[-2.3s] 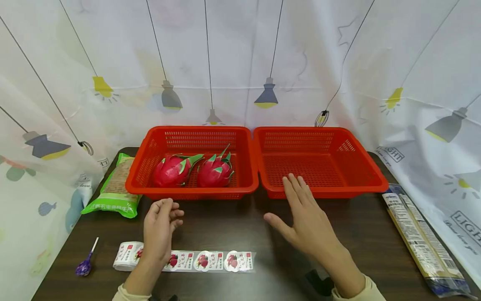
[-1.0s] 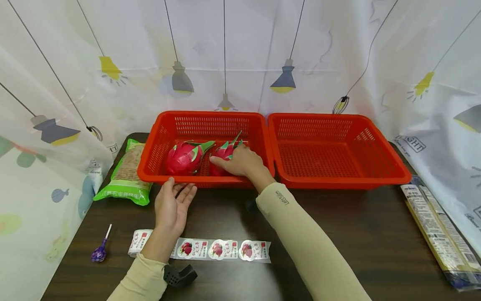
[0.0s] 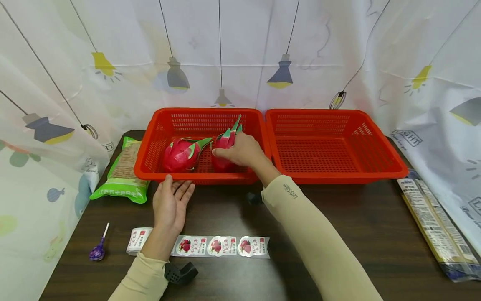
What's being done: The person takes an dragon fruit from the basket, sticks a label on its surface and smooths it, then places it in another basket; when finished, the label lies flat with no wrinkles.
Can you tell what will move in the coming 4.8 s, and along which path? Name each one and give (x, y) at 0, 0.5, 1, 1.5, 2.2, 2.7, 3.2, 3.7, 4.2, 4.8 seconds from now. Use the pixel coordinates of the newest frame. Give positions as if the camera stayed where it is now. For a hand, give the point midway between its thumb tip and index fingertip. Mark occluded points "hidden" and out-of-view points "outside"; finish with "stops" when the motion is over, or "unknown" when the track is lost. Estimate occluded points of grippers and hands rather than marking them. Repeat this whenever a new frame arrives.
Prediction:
pink dragon fruit with green tips: (227, 150) (254, 149) (324, 216) (316, 252) (310, 240) (309, 239) (306, 239) (308, 241) (315, 238) (315, 238)
roll strip of fruit labels: (197, 246) (197, 246) (197, 246) (197, 246) (197, 246) (197, 246) (181, 246) (183, 245) (184, 240) (180, 241)
left hand: (183, 174) (183, 174) (183, 174) (186, 175) (185, 174) (187, 179) (237, 244) (240, 244) (239, 241) (244, 242)
right hand: (232, 147) (263, 142) (331, 203) (325, 239) (317, 226) (316, 226) (313, 227) (320, 220) (310, 214) (262, 233)

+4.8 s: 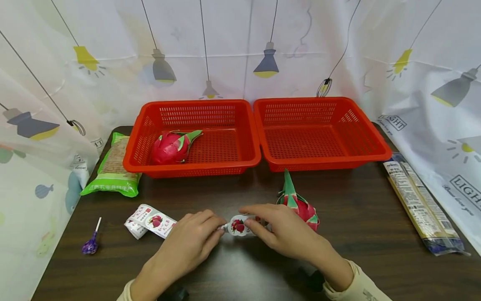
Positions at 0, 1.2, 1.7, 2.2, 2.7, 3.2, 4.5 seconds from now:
roll strip of fruit labels: (170, 227) (190, 246) (187, 244) (164, 234) (186, 232) stops
white dragon fruit sticker: (240, 226) (236, 243) (235, 250) (240, 254) (261, 245) (272, 239) (291, 215)
white dragon fruit sticker: hidden (210, 243) (205, 240) (211, 233) (214, 232) (218, 230) (218, 230)
left hand: (234, 227) (226, 234) (224, 230) (221, 224) (245, 214) (275, 231) (295, 208)
right hand: (251, 217) (244, 237) (246, 244) (250, 247) (273, 236) (287, 239) (310, 224)

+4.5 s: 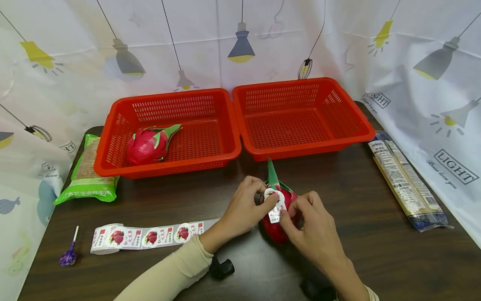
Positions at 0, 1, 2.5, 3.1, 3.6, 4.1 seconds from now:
pink dragon fruit with green tips: (279, 212) (279, 212) (284, 226) (294, 145) (321, 115) (326, 120)
white dragon fruit sticker: (274, 206) (276, 207) (271, 221) (282, 137) (316, 106) (324, 111)
left hand: (279, 198) (278, 186) (290, 219) (306, 142) (326, 113) (332, 119)
right hand: (295, 213) (291, 208) (373, 132) (376, 134) stops

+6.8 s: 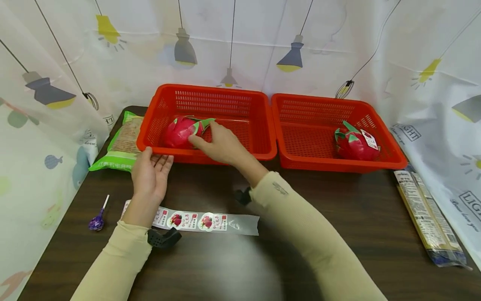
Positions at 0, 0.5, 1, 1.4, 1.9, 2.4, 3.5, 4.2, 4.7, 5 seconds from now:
pink dragon fruit with green tips: (183, 134) (184, 129) (185, 130) (185, 126) (224, 126) (300, 222) (299, 220) (299, 215) stops
left hand: (163, 146) (165, 146) (165, 146) (165, 147) (165, 147) (164, 147) (164, 147) (209, 217) (200, 222) (201, 220)
right hand: (211, 132) (190, 126) (188, 132) (192, 123) (237, 124) (307, 213) (311, 210) (321, 200) (317, 209) (274, 225)

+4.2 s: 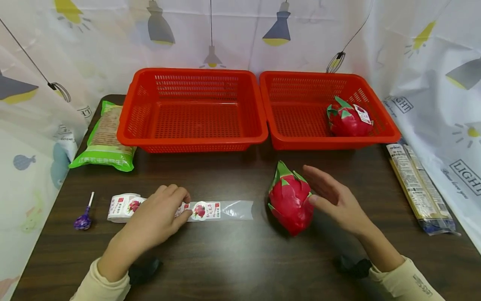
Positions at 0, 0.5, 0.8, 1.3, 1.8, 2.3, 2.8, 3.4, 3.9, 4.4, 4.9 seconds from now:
roll strip of fruit labels: (183, 211) (184, 211) (185, 210) (193, 213) (192, 223) (184, 232) (182, 233) (176, 218) stops
white dragon fruit sticker: (205, 211) (205, 211) (205, 209) (215, 216) (213, 222) (210, 235) (208, 235) (224, 239) (254, 240) (259, 233) (271, 227)
left hand: (201, 206) (193, 212) (194, 210) (203, 211) (208, 221) (207, 219) (202, 221) (188, 210) (187, 208) (249, 220) (275, 213)
right hand: (315, 180) (311, 190) (267, 210) (227, 202) (217, 213) (215, 227) (216, 229) (235, 233) (260, 229) (267, 221) (283, 229)

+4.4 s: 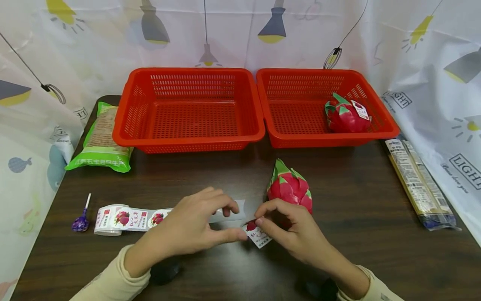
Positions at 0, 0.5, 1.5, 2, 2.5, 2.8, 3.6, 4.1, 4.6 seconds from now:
pink dragon fruit with green tips: (289, 191) (289, 191) (289, 191) (289, 191) (292, 196) (294, 197) (296, 198) (305, 196) (334, 106)
white dragon fruit sticker: (257, 232) (269, 225) (289, 194) (288, 195) (288, 195) (287, 195) (288, 198) (290, 197) (319, 103)
left hand: (247, 218) (273, 211) (292, 181) (291, 176) (299, 188) (296, 192) (303, 195) (309, 192) (332, 111)
right hand: (265, 219) (282, 227) (304, 202) (307, 201) (313, 199) (326, 192) unknown

